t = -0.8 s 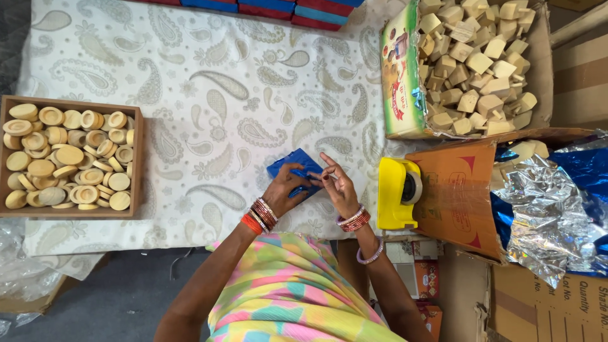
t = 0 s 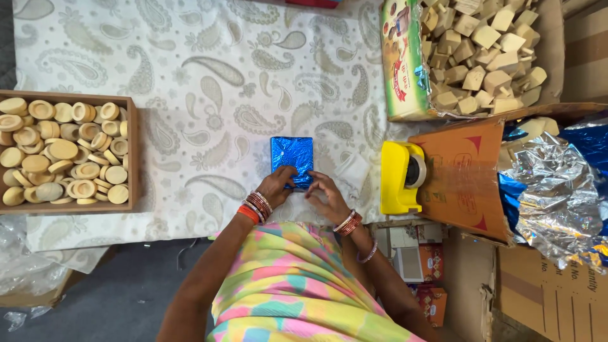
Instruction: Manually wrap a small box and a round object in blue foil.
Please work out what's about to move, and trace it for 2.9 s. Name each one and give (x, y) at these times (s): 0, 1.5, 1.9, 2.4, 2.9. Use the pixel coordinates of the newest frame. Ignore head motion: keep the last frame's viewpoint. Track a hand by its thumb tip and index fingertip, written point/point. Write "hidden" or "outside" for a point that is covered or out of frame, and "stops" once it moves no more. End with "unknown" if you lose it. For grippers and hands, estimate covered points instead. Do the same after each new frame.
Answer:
right hand: (310, 197)/(311, 190) (306, 184)/(302, 182) (303, 180)/(301, 178) (306, 173)/(304, 168) (304, 168)/(302, 144)

